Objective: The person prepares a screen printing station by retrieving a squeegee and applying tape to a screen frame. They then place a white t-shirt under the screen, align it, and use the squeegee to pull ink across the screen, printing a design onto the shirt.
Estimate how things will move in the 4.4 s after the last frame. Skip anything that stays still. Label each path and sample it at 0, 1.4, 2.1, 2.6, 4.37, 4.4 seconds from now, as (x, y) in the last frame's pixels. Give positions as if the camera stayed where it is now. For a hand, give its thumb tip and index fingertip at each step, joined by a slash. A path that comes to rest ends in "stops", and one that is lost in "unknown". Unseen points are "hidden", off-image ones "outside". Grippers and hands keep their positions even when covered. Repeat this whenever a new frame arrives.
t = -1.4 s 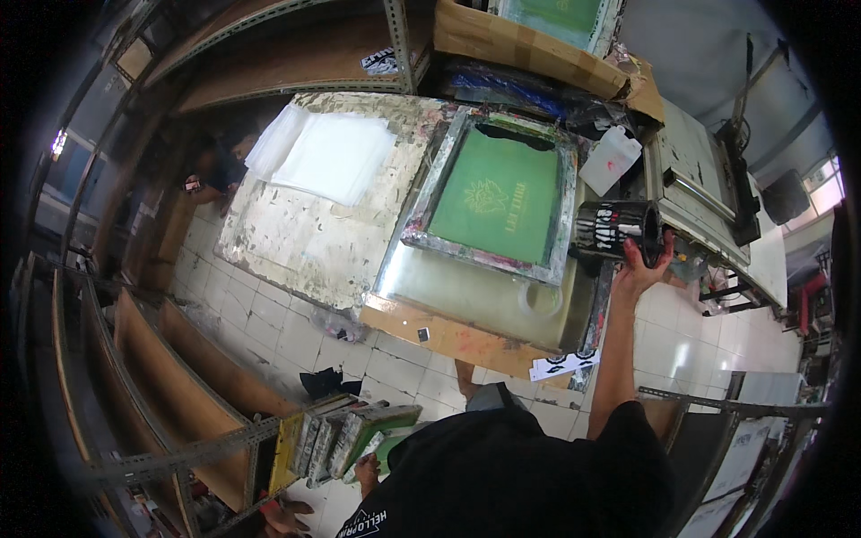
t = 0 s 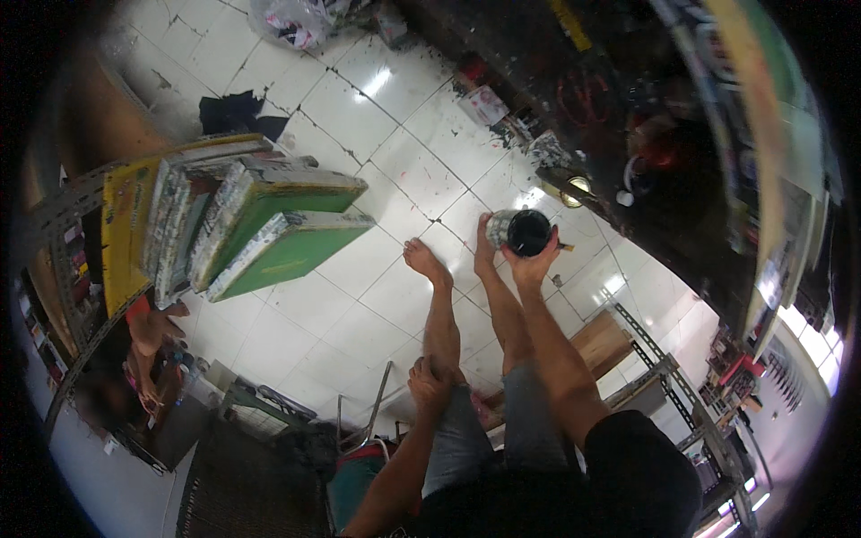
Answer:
black ink can: (519, 231) (568, 154) (560, 153) hidden hidden hidden
left hand: (444, 372)/(426, 356) (468, 383)/(441, 359) (463, 367)/(434, 347) (443, 364)/(420, 343) (274, 147)/(271, 142) (280, 127)/(277, 120)
right hand: (501, 249)/(552, 228) (552, 143)/(596, 165) (528, 219)/(544, 201) (470, 318)/(475, 295) (671, 292)/(669, 289) (679, 294)/(678, 290)

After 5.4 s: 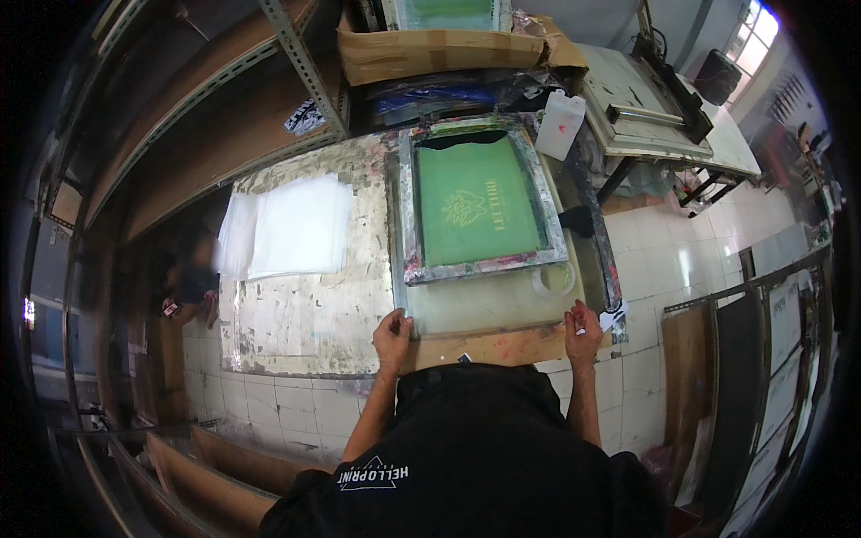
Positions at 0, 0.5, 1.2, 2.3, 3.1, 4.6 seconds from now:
white plastic jug: (560, 125) (560, 125) (560, 125) (576, 131) (540, 391) (436, 340)
left hand: (409, 320)/(401, 310) (412, 319)/(403, 313) (402, 312)/(395, 314) (403, 311)/(394, 320) (586, 458)/(572, 461) (606, 437)/(590, 451)
right hand: (570, 314)/(578, 301) (547, 325)/(557, 327) (568, 249)/(582, 248) (586, 129)/(596, 121) (557, 388)/(548, 361) (496, 352)/(492, 335)

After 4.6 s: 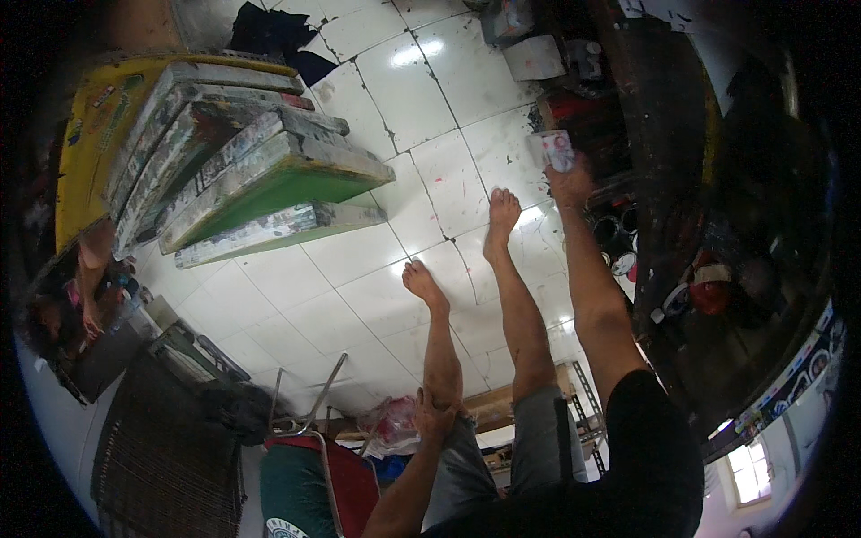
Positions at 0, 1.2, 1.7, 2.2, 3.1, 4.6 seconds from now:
left hand: (460, 405)/(424, 385) outside unknown

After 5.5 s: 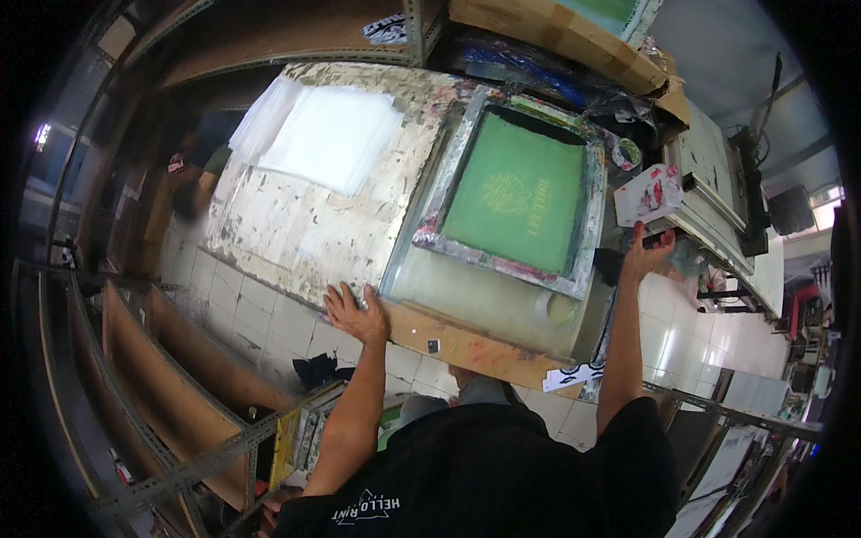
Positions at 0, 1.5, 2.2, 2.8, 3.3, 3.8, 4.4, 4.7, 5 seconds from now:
left hand: (370, 287)/(343, 284) (515, 458)/(494, 466) stops
right hand: (637, 222)/(670, 229) (502, 381)/(502, 371) (495, 305)/(508, 299) (504, 308)/(518, 296) (504, 313)/(509, 311) (477, 307)/(479, 305) (468, 300)/(485, 289) (495, 280)/(506, 273) (495, 282)/(503, 276)

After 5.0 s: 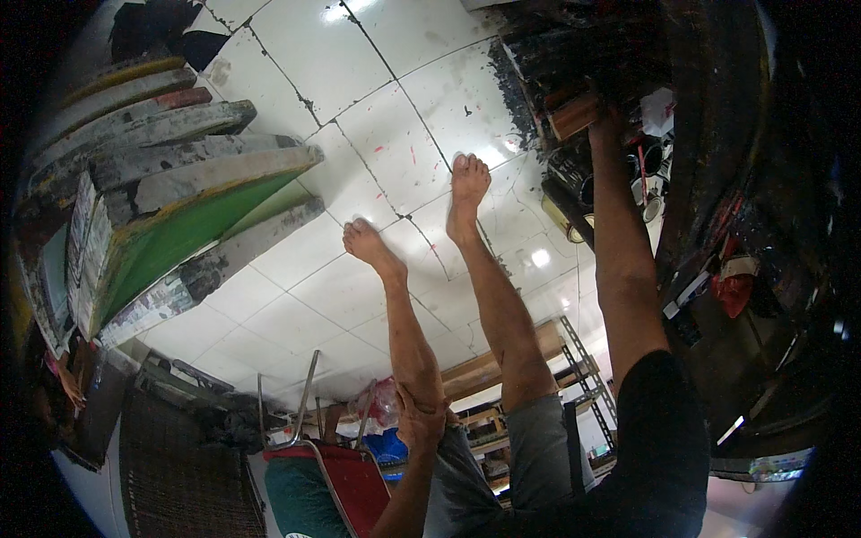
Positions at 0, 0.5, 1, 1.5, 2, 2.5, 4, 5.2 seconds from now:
metal squeegee with orange blade: hidden hidden hidden hidden (597, 121) (600, 105) (553, 529) hidden
wooden squeegee: (584, 112) (589, 102) (592, 97) (602, 98) (589, 48) (589, 48) hidden hidden
left hand: (449, 401)/(396, 382) (449, 401)/(395, 384) (449, 401)/(397, 382) (448, 401)/(395, 383) (446, 398)/(398, 384) (446, 401)/(394, 382) outside unknown
right hand: (612, 94)/(614, 97) (586, 119)/(592, 121) (581, 104)/(580, 104) (599, 101)/(601, 100) (575, 116)/(584, 115) (576, 119)/(579, 120) (539, 524)/(553, 490) unknown

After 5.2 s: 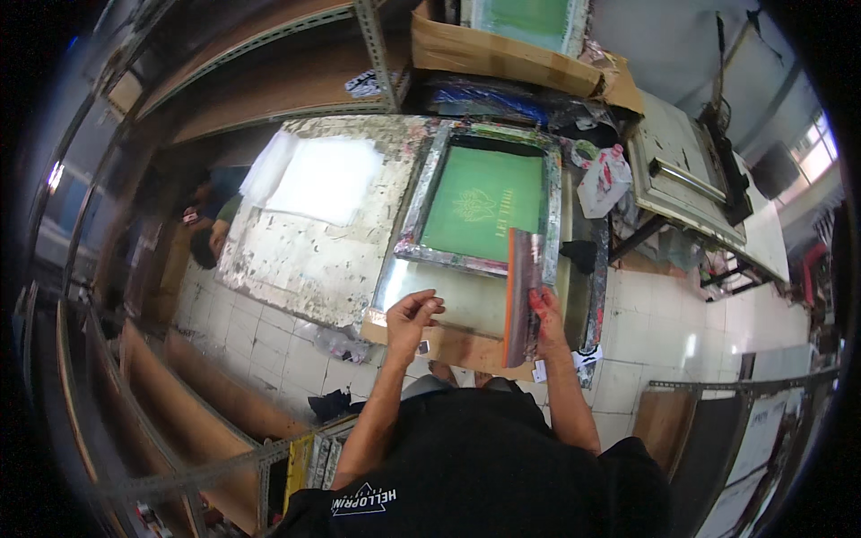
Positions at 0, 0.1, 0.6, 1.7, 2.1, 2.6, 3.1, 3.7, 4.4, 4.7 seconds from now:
metal squeegee with orange blade: (523, 297) (553, 298) (599, 320) (524, 330) (563, 329) (612, 317) (508, 135) (503, 135) (605, 307) (586, 316)
green printing screen with logo: (484, 202) (484, 202) (487, 204) (489, 202) (487, 185) (486, 184) (484, 201) (484, 200) (489, 206) (490, 206)
roll of clear tape: (535, 299) (535, 299) (535, 299) (567, 295) (579, 294) (568, 291) stops
left hand: (432, 302)/(434, 292) (415, 289)/(414, 282) (412, 266)/(400, 249) (412, 265)/(397, 239) (408, 234)/(389, 211) (411, 244)/(399, 224) (422, 273)/(403, 250) (424, 274)/(405, 247) (410, 269)/(398, 249) (409, 266)/(398, 250)
right hand: (530, 293)/(524, 281) (562, 297)/(561, 287) (609, 321)/(609, 322) (527, 334)/(530, 323) (563, 326)/(570, 317) (619, 318)/(623, 306) (518, 142)/(520, 126) (500, 126)/(506, 122) (616, 292)/(612, 292) (596, 302)/(594, 300)

